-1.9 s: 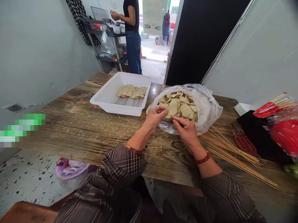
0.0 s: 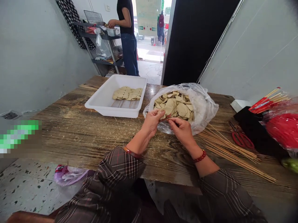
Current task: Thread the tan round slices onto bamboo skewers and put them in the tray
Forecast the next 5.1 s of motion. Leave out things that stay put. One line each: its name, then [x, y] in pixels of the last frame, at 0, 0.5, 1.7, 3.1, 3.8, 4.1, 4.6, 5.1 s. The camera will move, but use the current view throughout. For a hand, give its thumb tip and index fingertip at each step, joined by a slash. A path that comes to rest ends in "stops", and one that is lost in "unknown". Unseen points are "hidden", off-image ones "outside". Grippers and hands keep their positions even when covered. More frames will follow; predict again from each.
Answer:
bamboo skewer: [165, 119] [179, 110] [171, 113] [164, 120] stops
tan round slice: [162, 114] [178, 108] [169, 113] [163, 121] stops
tan round slice: hidden [160, 109] [159, 107] [154, 102] [156, 103] [155, 104] [158, 104] [159, 104]
left hand: [168, 111]/[168, 112] [158, 106]/[158, 106] [154, 105]/[154, 105] [154, 103]/[150, 102] [155, 104]/[151, 104] [153, 102]/[150, 103] [156, 104]/[153, 104] [157, 106]/[154, 105]
right hand: [169, 121]/[165, 122] [182, 112]/[179, 114] [175, 116]/[172, 119] [169, 124]/[166, 125] stops

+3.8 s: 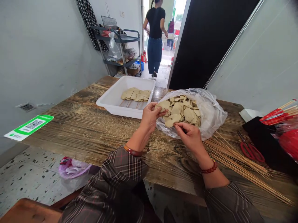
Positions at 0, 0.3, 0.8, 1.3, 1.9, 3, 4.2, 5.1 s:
bamboo skewer: [170, 123] [169, 123] [170, 122] [170, 122] [172, 120] [170, 121] [185, 109] [173, 118]
tan round slice: [169, 123] [169, 123] [169, 123] [169, 122] [171, 121] [169, 122] [185, 111] [174, 120]
tan round slice: [164, 105] [163, 107] [166, 106] [167, 107] [166, 112] [165, 114] [184, 103] [170, 113]
left hand: [164, 107]/[159, 106] [162, 104]/[158, 105] [165, 106]/[160, 106] [164, 108]/[162, 107] [168, 108]/[167, 108] [173, 111]/[173, 110] [166, 111]/[166, 113] [163, 103]/[160, 102]
right hand: [176, 127]/[172, 127] [176, 127]/[172, 127] [176, 127]/[173, 126] [176, 127]/[173, 126] [177, 125]/[173, 125] [175, 125]/[172, 125] [191, 116]/[187, 115] [181, 123]/[178, 123]

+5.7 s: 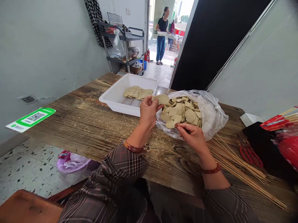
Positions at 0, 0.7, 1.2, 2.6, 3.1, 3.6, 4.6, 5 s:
tan round slice: [162, 99] [160, 100] [162, 101] [164, 102] [164, 102] [166, 103] stops
left hand: [158, 99]/[155, 98] [157, 100]/[154, 100] [161, 102]/[158, 102] [161, 102]/[156, 102] [162, 103]/[157, 102] [164, 104]/[159, 103] [167, 102]/[169, 104] [169, 106]/[164, 107]

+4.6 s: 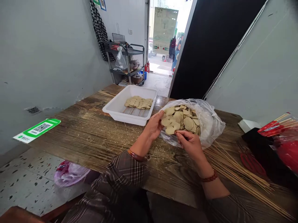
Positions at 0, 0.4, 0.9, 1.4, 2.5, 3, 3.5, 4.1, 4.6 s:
tan round slice: [166, 123] [165, 124] [165, 125] [165, 124] [168, 124] [172, 120] [169, 121] [167, 121] [173, 121]
left hand: [166, 111]/[168, 112] [169, 115]/[164, 115] [168, 116]/[164, 114] [168, 114]/[166, 113] [171, 115]/[170, 114] [178, 123]/[176, 119] [174, 118]/[174, 116] [173, 116]/[172, 114] [175, 116]/[175, 117]

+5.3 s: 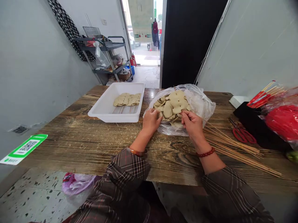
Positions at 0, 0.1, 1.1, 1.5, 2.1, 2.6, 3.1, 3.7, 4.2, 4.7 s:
bamboo skewer: [177, 107] [177, 107] [170, 123] stops
tan round slice: [177, 110] [177, 111] [172, 125] stops
tan round slice: [175, 103] [175, 104] [166, 120] [165, 124] [165, 123] stops
tan round slice: [173, 97] [173, 97] [161, 114] [161, 119] [161, 118] stops
left hand: [161, 118]/[160, 116] [160, 116]/[160, 117] [155, 108]/[151, 108] [150, 106]/[147, 106] [152, 107]/[149, 106] [154, 107]/[151, 107] [150, 107]/[147, 107] [154, 108]/[150, 107] [155, 109]/[152, 107] [157, 107]/[154, 107]
right hand: [182, 114]/[179, 114] [181, 114]/[179, 115] [177, 126]/[175, 127] [177, 130]/[175, 131] stops

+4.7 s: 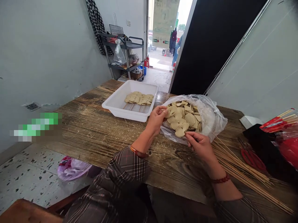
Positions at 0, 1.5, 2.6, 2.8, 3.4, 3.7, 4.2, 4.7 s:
left hand: [170, 110]/[167, 109] [170, 109]/[172, 107] [172, 110]/[175, 110] [183, 122]/[183, 119] [183, 121]/[182, 120] [183, 122]/[182, 121] [167, 109]/[166, 111] [165, 111]/[168, 113]

